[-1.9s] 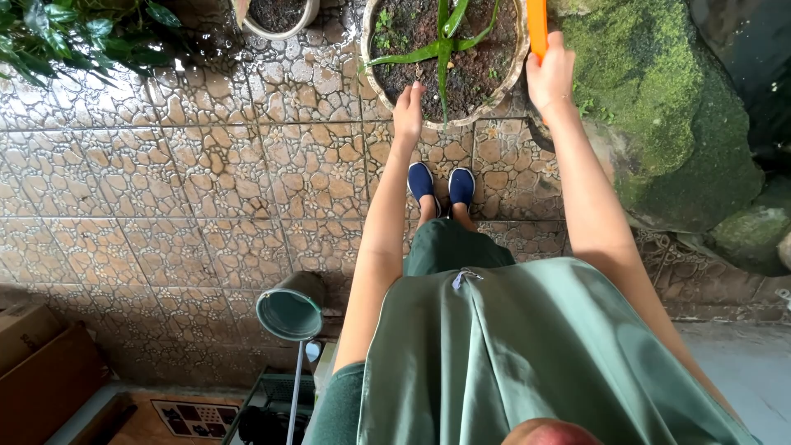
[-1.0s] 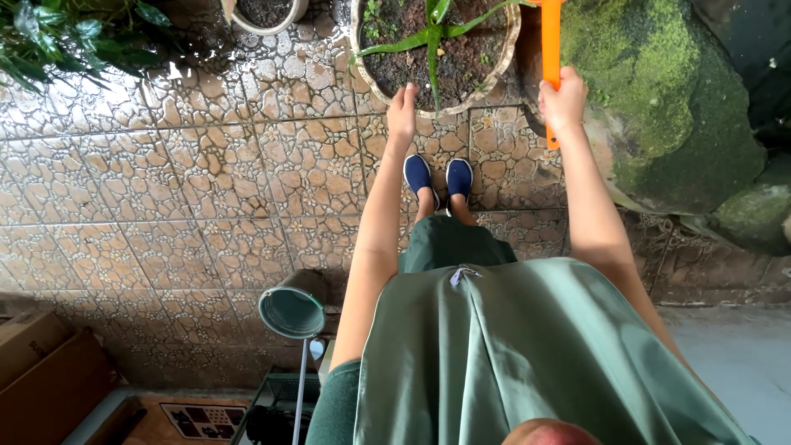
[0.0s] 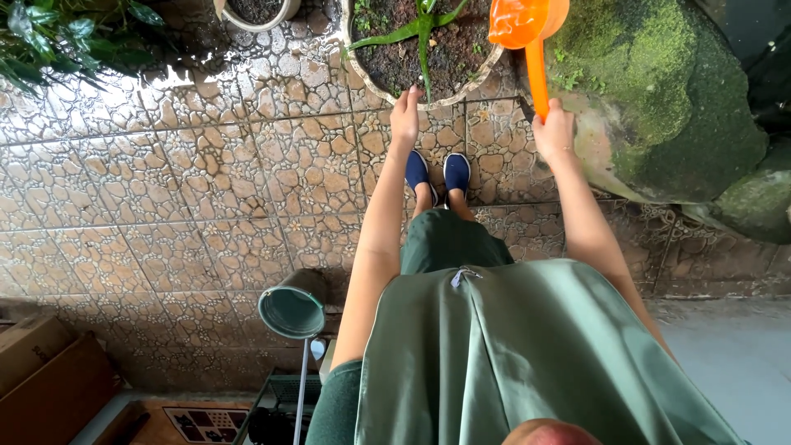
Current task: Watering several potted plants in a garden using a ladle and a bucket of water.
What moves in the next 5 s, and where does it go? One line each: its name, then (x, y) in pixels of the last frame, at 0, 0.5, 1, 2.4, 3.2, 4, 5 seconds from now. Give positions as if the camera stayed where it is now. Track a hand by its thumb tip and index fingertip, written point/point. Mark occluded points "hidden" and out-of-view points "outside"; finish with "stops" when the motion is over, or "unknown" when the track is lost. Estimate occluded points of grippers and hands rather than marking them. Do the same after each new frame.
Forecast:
orange plastic ladle: (533, 37) (524, 48) (508, 60) (510, 54) (475, 74) (514, 55) (490, 57)
right hand: (537, 114)/(547, 107) (535, 124)/(544, 116) (523, 133)/(532, 125) (523, 127)/(530, 119) (498, 145)/(508, 132) (518, 121)/(522, 122) (504, 129)/(511, 121)

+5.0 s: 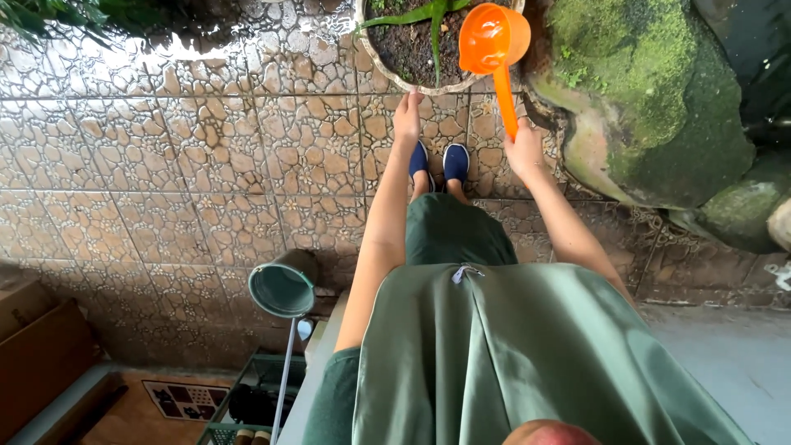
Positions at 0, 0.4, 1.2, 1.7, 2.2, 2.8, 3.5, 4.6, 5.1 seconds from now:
orange plastic ladle: (499, 61) (491, 72) (478, 74) (487, 64) (457, 29) outside outside outside outside
left hand: (413, 90)/(421, 94) (411, 91)/(420, 96) (408, 94)/(417, 98) (412, 88)/(421, 93) (406, 72)/(416, 77) (321, 49)/(338, 52) (253, 11)/(273, 16) (243, 8)/(265, 14) (243, 10)/(265, 16)
right hand: (507, 133)/(516, 126) (507, 143)/(516, 131) (500, 143)/(508, 134) (500, 123)/(499, 121) (484, 100)/(486, 98) (378, 59)/(378, 53) (328, 7)/outside (343, 10)/outside outside

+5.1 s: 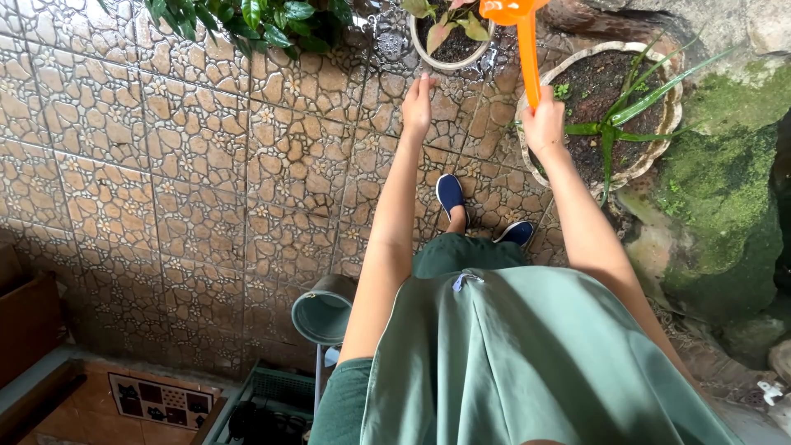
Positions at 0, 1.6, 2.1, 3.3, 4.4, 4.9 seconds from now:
orange plastic ladle: (524, 17) (478, 13) (478, 15) (515, 12) outside outside
left hand: (424, 75)/(432, 80) (416, 77)/(424, 83) (415, 77)/(423, 82) (417, 77)/(425, 82) (402, 60)/(414, 62) (361, 37)/(366, 35)
right hand: (530, 105)/(537, 93) (497, 78)/(500, 64) (497, 73)/(500, 60) (528, 86)/(535, 72) (476, 67)/(475, 63) (382, 19)/(379, 16)

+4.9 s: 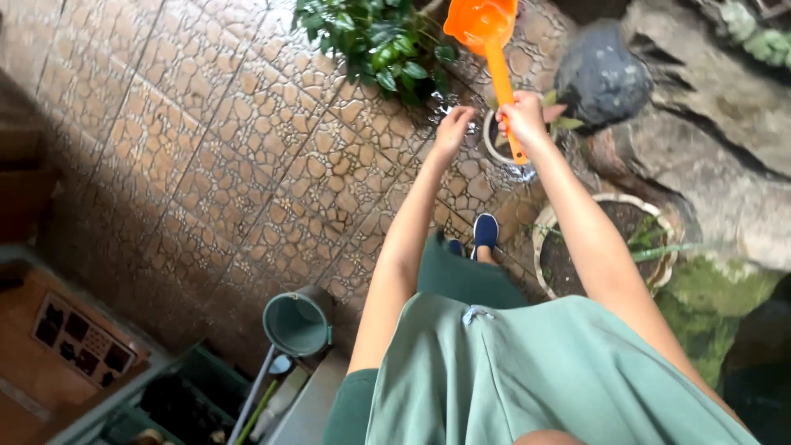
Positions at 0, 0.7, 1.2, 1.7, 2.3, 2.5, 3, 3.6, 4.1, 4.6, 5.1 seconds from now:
orange plastic ladle: (492, 46) outside outside outside outside outside outside outside outside outside outside
left hand: (473, 109)/(475, 109) (465, 48)/(469, 48) (456, 27)/(464, 31) (459, 26)/(463, 29) (450, 12)/(454, 16) (447, 5)/(451, 9) (453, 2)/(457, 5) (449, 2)/(453, 4) outside outside outside
right hand: (502, 105)/(502, 102) (479, 18)/(485, 8) (467, 2)/outside (471, 11)/(478, 0) outside outside outside outside outside outside outside

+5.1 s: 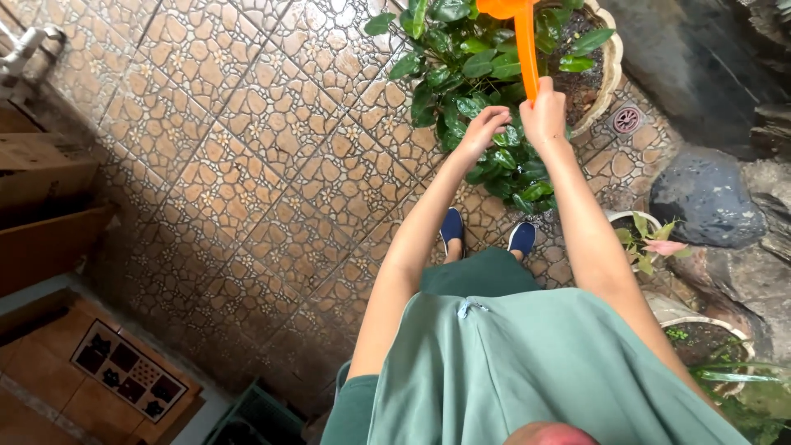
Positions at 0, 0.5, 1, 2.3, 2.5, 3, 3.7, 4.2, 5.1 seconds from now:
orange plastic ladle: (522, 12) (498, 20) (468, 17) (491, 28) (507, 25) (546, 52) (645, 46) (702, 25) (720, 13)
left hand: (505, 114)/(508, 111) (495, 111)/(500, 111) (472, 103)/(479, 101) (476, 108)/(484, 106) (492, 113)/(499, 110) (543, 151)/(546, 148) (621, 140)/(621, 140) (668, 121)/(665, 117) (687, 101)/(680, 99)
right hand: (528, 98)/(537, 84) (508, 95)/(507, 88) (483, 76)/(488, 62) (496, 80)/(496, 75) (517, 100)/(516, 93) (548, 148)/(556, 135) (629, 146)/(638, 134) (681, 122)/(686, 114) (701, 108)/(713, 98)

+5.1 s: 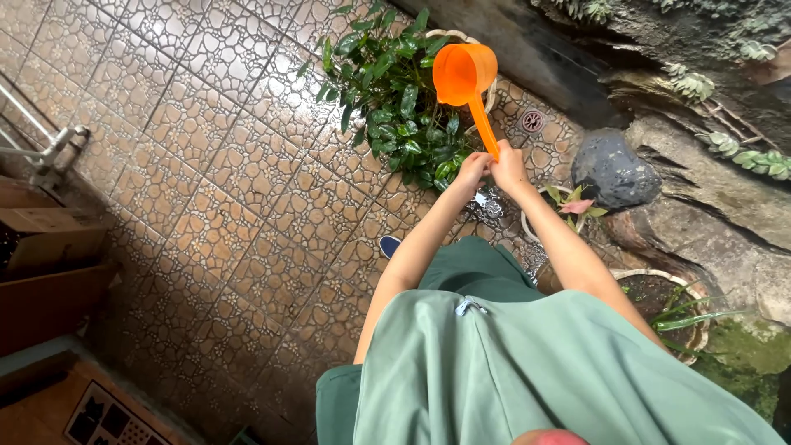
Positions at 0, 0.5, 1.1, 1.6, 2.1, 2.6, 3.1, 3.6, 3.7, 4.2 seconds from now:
orange plastic ladle: (472, 93) (492, 73) (472, 55) (458, 67) (491, 97) (470, 74) (432, 31) (415, 15) (417, 11) outside
left hand: (491, 154)/(491, 155) (489, 137)/(495, 135) (462, 133)/(471, 132) (420, 144)/(434, 145) (431, 146)/(444, 147) (414, 131)/(424, 131) (385, 112)/(398, 110) (393, 110)/(405, 112) (395, 109)/(407, 111) (406, 86)/(419, 92)
right hand: (491, 155)/(496, 147) (497, 132)/(502, 127) (470, 126)/(481, 118) (443, 140)/(455, 135) (463, 143)/(470, 144) (454, 134)/(466, 130) (429, 106)/(438, 98) (410, 91)/(421, 82) (410, 87)/(421, 79) (416, 74)/(426, 66)

